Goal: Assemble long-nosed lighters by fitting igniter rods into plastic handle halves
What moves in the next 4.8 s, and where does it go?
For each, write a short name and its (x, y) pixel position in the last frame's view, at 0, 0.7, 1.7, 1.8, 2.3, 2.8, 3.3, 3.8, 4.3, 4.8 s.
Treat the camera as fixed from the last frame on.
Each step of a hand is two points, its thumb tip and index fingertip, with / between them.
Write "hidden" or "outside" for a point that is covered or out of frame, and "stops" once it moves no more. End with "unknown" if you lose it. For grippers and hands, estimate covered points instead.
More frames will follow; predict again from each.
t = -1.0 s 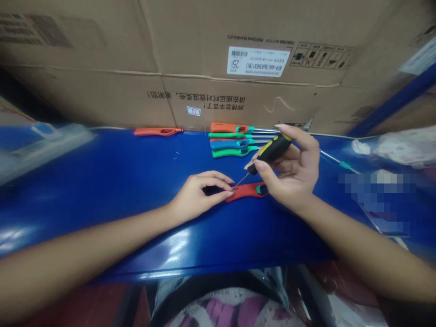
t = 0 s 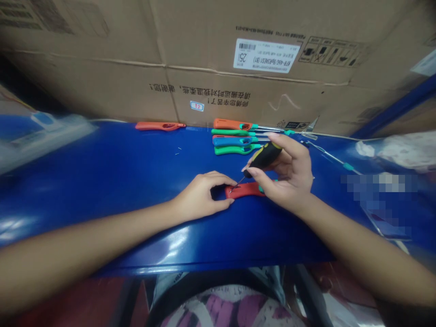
right hand: (249, 175)/(268, 137) (248, 175)/(260, 127) (256, 167)/(253, 132) (259, 164)/(253, 125) (252, 171)/(254, 143) (262, 163)/(253, 128) (254, 164)/(253, 141) (269, 163)/(257, 129) (259, 166)/(253, 143) (268, 157)/(261, 131)

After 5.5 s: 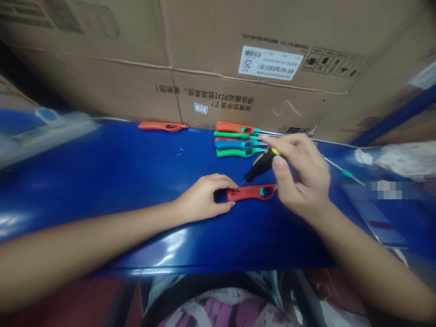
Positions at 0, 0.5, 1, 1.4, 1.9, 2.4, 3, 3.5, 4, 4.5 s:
black and yellow screwdriver: (259, 165) (258, 165) (258, 166) (258, 168) (258, 175) (258, 177) (261, 175) (254, 165) (260, 171) (254, 165)
right hand: (270, 162)/(258, 140) (266, 163)/(259, 138) (267, 166)/(260, 137) (273, 166)/(260, 136) (257, 184)/(259, 155) (265, 183)/(255, 156) (260, 176)/(259, 156) (266, 168)/(258, 133) (257, 174)/(259, 150) (265, 166)/(252, 136)

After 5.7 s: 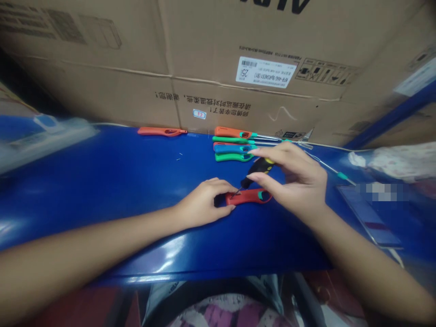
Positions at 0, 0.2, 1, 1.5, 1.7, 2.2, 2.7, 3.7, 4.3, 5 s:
black and yellow screwdriver: (255, 170) (251, 173) (241, 174) (244, 178) (244, 171) (253, 175) (271, 169) (305, 156) (305, 160) (304, 166)
red long-nosed lighter: (252, 195) (252, 195) (252, 196) (248, 198) (250, 197) (252, 197) (252, 196) (248, 184) (238, 138) (238, 139)
left hand: (233, 207)/(240, 195) (234, 206)/(242, 195) (232, 205)/(241, 194) (233, 206)/(240, 196) (234, 206)/(241, 196) (235, 206)/(240, 196) (235, 204)/(238, 193) (233, 185)/(238, 178) (225, 143)/(226, 140) (219, 134)/(219, 132)
right hand: (252, 174)/(251, 151) (261, 171)/(248, 152) (244, 178)/(236, 156) (240, 179)/(237, 167) (253, 173)/(236, 150) (250, 177)/(241, 163) (248, 175)/(251, 164) (302, 164)/(299, 159) (282, 160)/(279, 161) (267, 167)/(260, 162)

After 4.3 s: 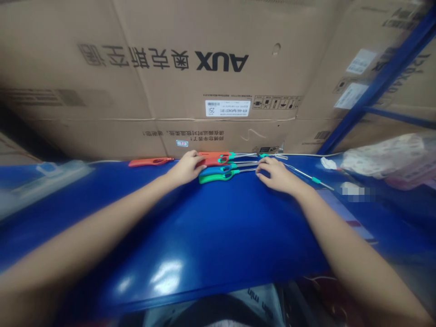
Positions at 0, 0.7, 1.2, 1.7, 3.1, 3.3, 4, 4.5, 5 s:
orange plastic handle half: (150, 162) (150, 162) (158, 161) (159, 161) (217, 201) (219, 218) stops
orange plastic handle half: (150, 164) (150, 164) (158, 163) (159, 163) (204, 202) (214, 201) stops
metal igniter rod with green collar and wires: (308, 176) (308, 176) (308, 176) (308, 176) (308, 176) (308, 176) (308, 176) (308, 176) (298, 167)
left hand: (205, 165)/(207, 163) (198, 159)/(199, 157) (162, 167)/(158, 167) (162, 165)/(161, 169) (202, 210)/(205, 197) (202, 209)/(205, 198) (203, 217)/(212, 210) stops
right hand: (258, 174)/(256, 175) (245, 182)/(240, 178) (242, 183)/(237, 185) (243, 182)/(237, 184) (234, 194)/(236, 198) (232, 207)/(240, 209) (228, 210)/(229, 208) (268, 163)/(266, 160) unknown

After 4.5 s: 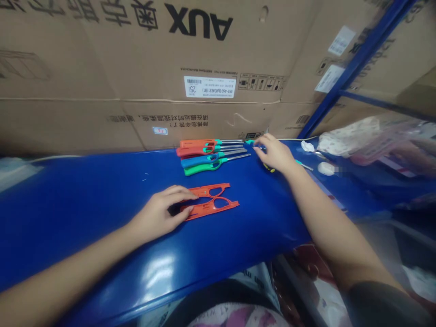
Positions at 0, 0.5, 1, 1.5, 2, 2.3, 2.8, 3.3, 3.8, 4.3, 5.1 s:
orange plastic handle half: (211, 208) (209, 210) (201, 206) (201, 206) (194, 205) (189, 205) (188, 200) (185, 197) (180, 196) (180, 201) (181, 203)
orange plastic handle half: (205, 191) (203, 191) (193, 191) stops
metal igniter rod with green collar and wires: (300, 163) (287, 153) (274, 142) (234, 157) (226, 175) (222, 182) (221, 193) (219, 190) (216, 197) (213, 199) (211, 202)
left hand: (192, 207)/(201, 199) (190, 208)/(200, 200) (185, 205)/(197, 203) (180, 204)/(195, 200) (186, 214)/(197, 203) (192, 206)/(194, 190) (187, 202)/(187, 197) (184, 211)/(190, 200) (183, 218)/(190, 206) (182, 204)/(182, 203) (181, 207)/(184, 205)

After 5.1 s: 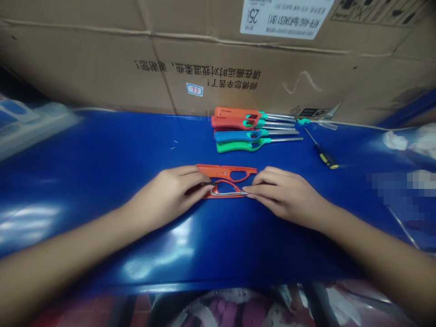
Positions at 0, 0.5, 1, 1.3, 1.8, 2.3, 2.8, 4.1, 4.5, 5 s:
orange plastic handle half: (217, 191) (217, 192) (217, 192) (217, 192) (217, 194) (218, 195) (217, 198) (221, 198) (224, 198) (218, 198)
left hand: (210, 188)/(213, 186) (211, 191)/(214, 190) (212, 192)/(215, 190) (212, 193)/(215, 191) (212, 194)/(217, 191) (211, 196)/(217, 196) (213, 193)/(221, 192) (228, 206)/(232, 192) (225, 203)/(231, 188) (212, 192)/(220, 191)
right hand: (253, 195)/(245, 196) (251, 196)/(245, 199) (250, 196)/(249, 197) (249, 196)/(246, 196) (253, 196)/(249, 195) (249, 196)/(250, 198) (249, 197)/(253, 202) (244, 211)/(231, 204) (243, 209)/(239, 209) (244, 209)/(243, 209)

